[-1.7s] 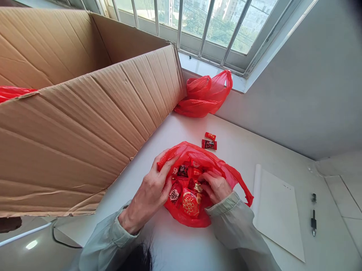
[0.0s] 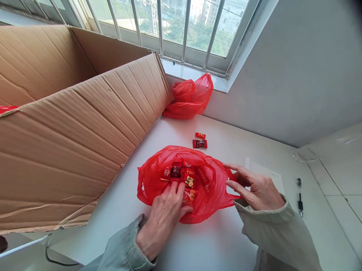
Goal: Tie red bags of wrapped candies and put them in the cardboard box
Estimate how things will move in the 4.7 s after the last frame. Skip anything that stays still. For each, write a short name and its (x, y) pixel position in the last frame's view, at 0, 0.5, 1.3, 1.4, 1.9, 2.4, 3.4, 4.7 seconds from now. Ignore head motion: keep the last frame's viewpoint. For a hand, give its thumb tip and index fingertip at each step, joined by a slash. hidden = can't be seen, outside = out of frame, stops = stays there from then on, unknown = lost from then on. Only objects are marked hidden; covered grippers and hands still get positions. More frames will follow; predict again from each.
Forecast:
red plastic bag of wrapped candies: (184, 184) (184, 183) (184, 183) (184, 183) (186, 185) (186, 185) (190, 184) (194, 184)
large red candy packet with gold pattern: (188, 197) (198, 205) (198, 211) (199, 212) (198, 210) (198, 208) (199, 200) (202, 199)
red candy with gold label: (189, 179) (195, 177) (192, 177) (192, 179) (190, 176) (190, 178) (191, 175) (189, 171)
left hand: (188, 203)/(185, 189) (187, 208)/(198, 191) (194, 210)/(198, 191) (194, 210)/(198, 191) (198, 219)/(199, 189) (198, 224)/(199, 188) (199, 210)/(199, 183) (204, 215)/(207, 185)
right hand: (230, 179)/(223, 168) (229, 179)/(222, 167) (228, 180)/(219, 170) (227, 180)/(218, 170) (230, 176)/(222, 164) (231, 171)/(227, 157) (234, 180)/(231, 158) unknown

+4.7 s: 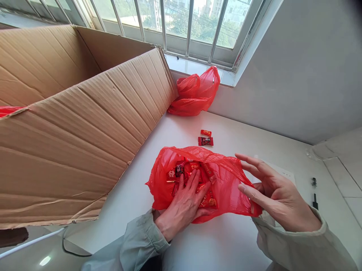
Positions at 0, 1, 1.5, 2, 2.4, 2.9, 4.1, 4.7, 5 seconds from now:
large red candy packet with gold pattern: (207, 196) (200, 192) stops
left hand: (210, 213)/(212, 182) (176, 198)/(172, 187) (173, 190)/(177, 191) (169, 197)/(180, 190) (172, 193)/(179, 178) (166, 198)/(176, 175) (175, 194)/(189, 180) (166, 179)/(177, 175) (173, 183)/(185, 183)

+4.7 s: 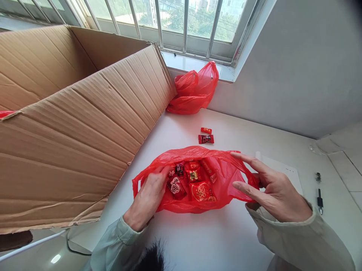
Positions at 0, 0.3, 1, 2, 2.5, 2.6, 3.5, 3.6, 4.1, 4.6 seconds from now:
left hand: (167, 178)/(178, 174) (174, 183)/(186, 182) (170, 179)/(175, 168) (175, 171)/(177, 166) (183, 167)/(184, 166) (183, 167)/(184, 166) (181, 169)/(181, 168) (180, 169)/(181, 166) (181, 171)/(184, 169) (183, 172)/(183, 169)

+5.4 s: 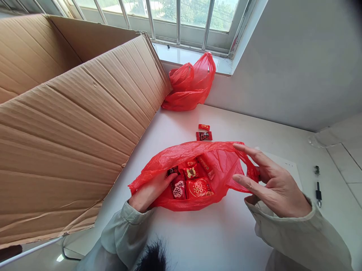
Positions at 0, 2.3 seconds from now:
left hand: (179, 171)/(180, 165) (185, 161)/(185, 159)
right hand: (235, 173)/(233, 148) (224, 154)/(226, 134)

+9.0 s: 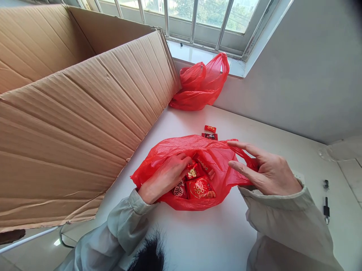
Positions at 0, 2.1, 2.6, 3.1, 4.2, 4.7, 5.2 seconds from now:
red candy with gold label: (192, 171) hidden hidden hidden (194, 178) (194, 180) hidden
long red wrapped candy: (205, 166) hidden (206, 170) hidden (200, 167) (199, 167) (199, 157)

